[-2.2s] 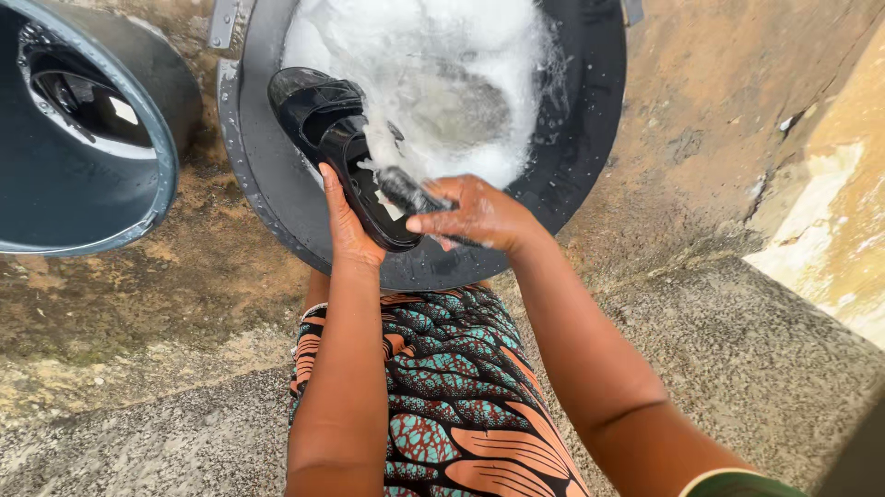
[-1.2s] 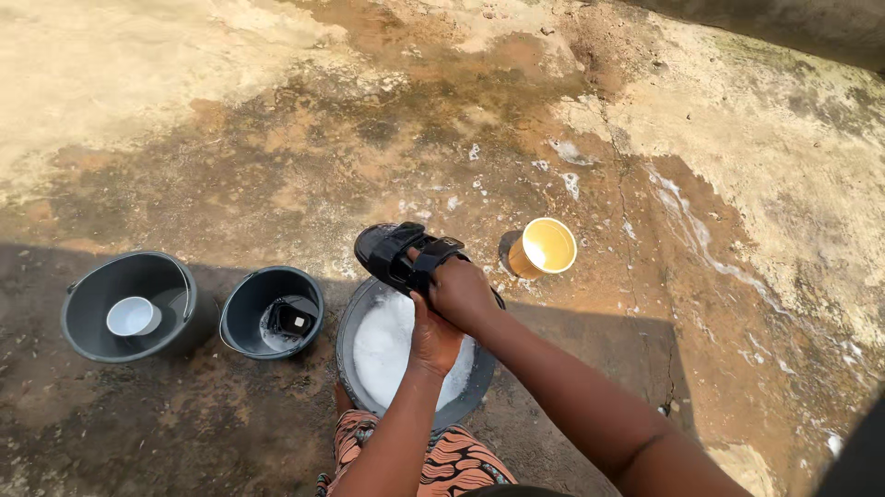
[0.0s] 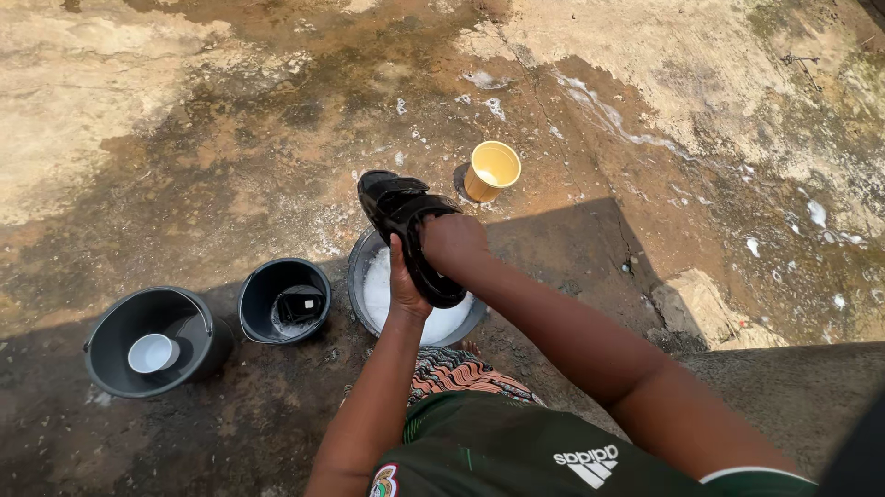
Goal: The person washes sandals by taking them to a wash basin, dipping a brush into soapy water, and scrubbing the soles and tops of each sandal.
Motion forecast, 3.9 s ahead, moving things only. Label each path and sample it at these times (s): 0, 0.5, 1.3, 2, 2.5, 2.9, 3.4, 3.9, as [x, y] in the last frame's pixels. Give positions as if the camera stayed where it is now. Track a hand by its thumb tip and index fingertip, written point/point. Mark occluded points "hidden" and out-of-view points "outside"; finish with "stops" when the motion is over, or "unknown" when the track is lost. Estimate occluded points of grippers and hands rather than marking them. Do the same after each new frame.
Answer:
black sandal with red sole: [408, 235] [362, 250] [388, 259] [376, 247] [377, 270] [387, 245] [387, 250] [434, 249]
black scrub brush: hidden [387, 265] [390, 250] [392, 238] [406, 266] [421, 260] [441, 253] [445, 254]
left hand: [387, 240]/[418, 224] [346, 258]/[380, 244] [365, 271]/[398, 258] [356, 258]/[382, 243] [366, 279]/[390, 255] [374, 277]/[396, 248] [372, 267]/[390, 239] [413, 256]/[430, 249]
right hand: [421, 239]/[430, 225] [384, 288]/[383, 256] [394, 277]/[400, 256] [401, 263]/[399, 243] [418, 295]/[406, 264] [421, 274]/[425, 255] [453, 272]/[441, 245] [456, 295]/[458, 254]

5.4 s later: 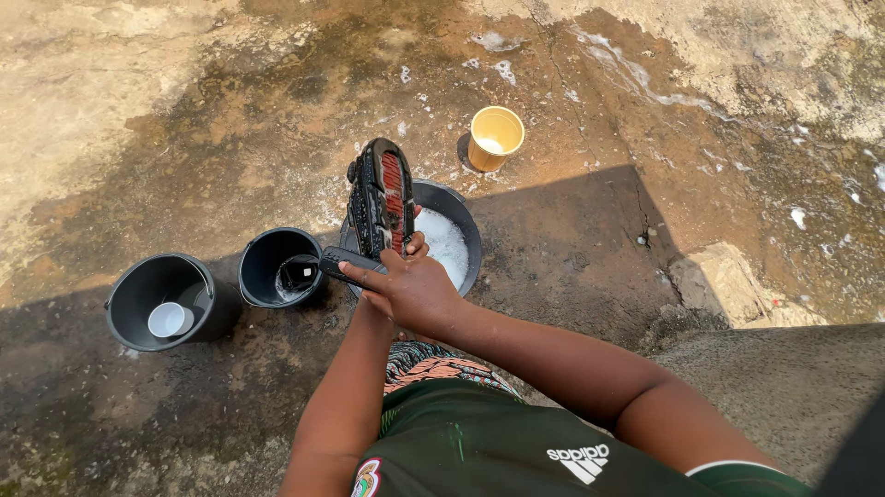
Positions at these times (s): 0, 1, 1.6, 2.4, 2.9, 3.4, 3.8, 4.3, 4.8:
black sandal with red sole: [383, 202] [389, 218] [405, 236] [396, 257] [398, 263] [390, 244] [329, 220] [334, 203] [345, 208]
black scrub brush: [357, 266] [353, 218] [397, 169] [435, 238] [424, 283] [470, 261] [455, 259] [374, 222] [338, 194]
left hand: [371, 224]/[415, 209] [384, 225]/[413, 213] [382, 229]/[427, 239] [358, 263]/[379, 265] [401, 278]/[386, 277] [386, 268]/[377, 259] [344, 243]/[332, 236] [341, 227]/[321, 219] [343, 231]/[334, 223]
right hand: [371, 298]/[344, 266] [364, 241]/[346, 212] [397, 189]/[399, 165] [428, 248]/[431, 250] [414, 287]/[421, 288] [457, 260]/[457, 262] [446, 264]/[451, 261] [379, 226]/[372, 219] [345, 203]/[337, 196]

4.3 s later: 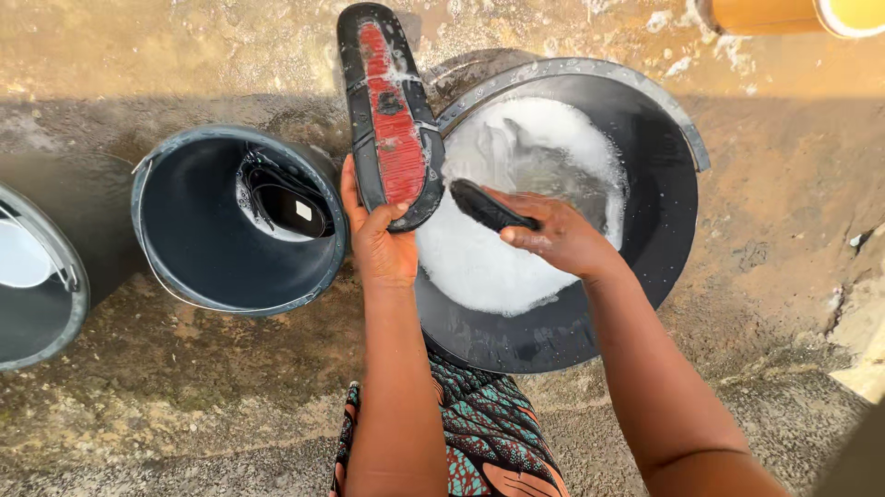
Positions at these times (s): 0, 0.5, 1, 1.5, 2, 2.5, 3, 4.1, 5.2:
black sandal with red sole: [390, 116] [414, 122] [420, 129] [418, 142] [394, 136] [404, 139] [412, 116] [396, 140] [446, 132]
black scrub brush: [491, 210] [414, 112] [420, 85] [445, 69] [492, 87] [590, 226] [425, 143] [446, 38] [465, 34]
left hand: [402, 210]/[348, 155] [403, 206]/[376, 154] [410, 208]/[382, 157] [403, 207]/[380, 162] [392, 208]/[360, 162] [400, 218]/[365, 166] [403, 197]/[366, 147] [391, 205]/[362, 166] [416, 212]/[396, 161]
right hand: [502, 232]/[487, 198] [432, 153]/[412, 118] [440, 103]/[427, 72] [452, 70]/[446, 36] [498, 92]/[490, 95] [562, 221]/[568, 209] [469, 159]/[432, 131] [483, 66]/[450, 5] [497, 87]/[441, 37]

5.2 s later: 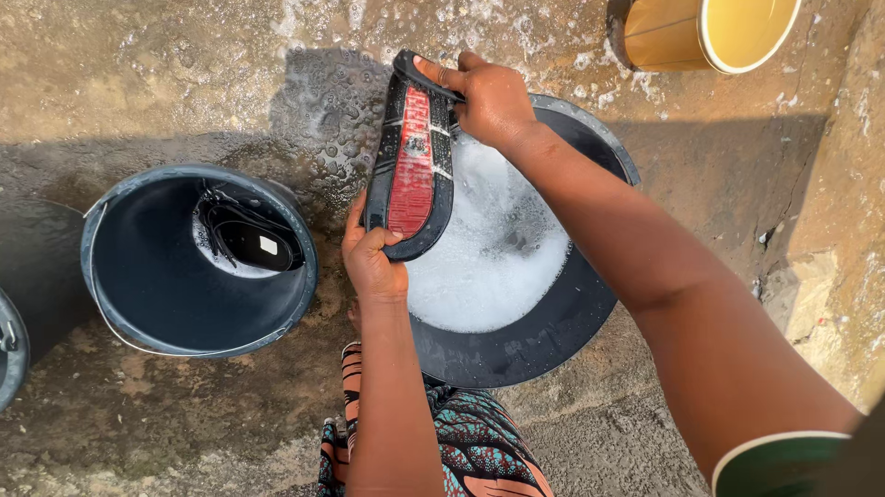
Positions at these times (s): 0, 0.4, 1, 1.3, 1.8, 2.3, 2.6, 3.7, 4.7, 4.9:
black sandal with red sole: [413, 163] [435, 162] [411, 159] [433, 169] [415, 153] [416, 155] [395, 161] [409, 141] [308, 317] [171, 413]
black scrub brush: [427, 77] [470, 76] [389, 212] [443, 126] [438, 165] [474, 199] [546, 255] [383, 192] [496, 218] hidden
left hand: [390, 237]/[366, 191] [404, 242]/[383, 186] [395, 244]/[373, 190] [408, 246]/[386, 187] [428, 232]/[389, 179] [419, 236]/[377, 183] [397, 245]/[353, 196] [389, 206]/[373, 172] [333, 394]/[269, 341] [260, 491]/[152, 442]
right hand: [457, 122]/[407, 80] [486, 123]/[446, 79] [436, 211]/[386, 191] [467, 155]/[437, 117] [464, 192]/[453, 138] [483, 231]/[486, 189] [524, 250]/[524, 254] [406, 210]/[387, 172] [506, 228]/[508, 217] [305, 310]/[305, 285]

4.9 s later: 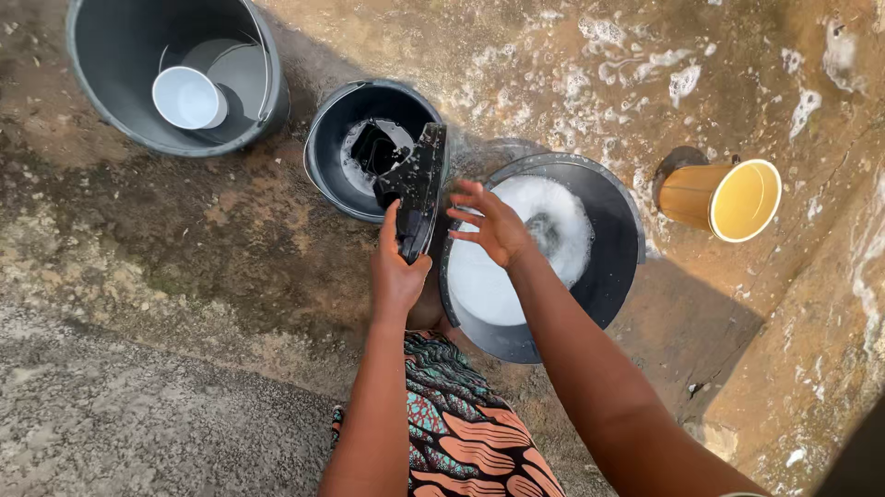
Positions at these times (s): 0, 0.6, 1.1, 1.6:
black sandal with red sole: [418, 188] [328, 205] [265, 189] [232, 196]
left hand: [424, 257]/[394, 198] [291, 222]/[270, 179] [260, 219]/[249, 210] [221, 217]/[226, 213]
right hand: [480, 189]/[466, 186] [349, 211]/[330, 181] [295, 174]/[286, 159] [386, 157]/[386, 160]

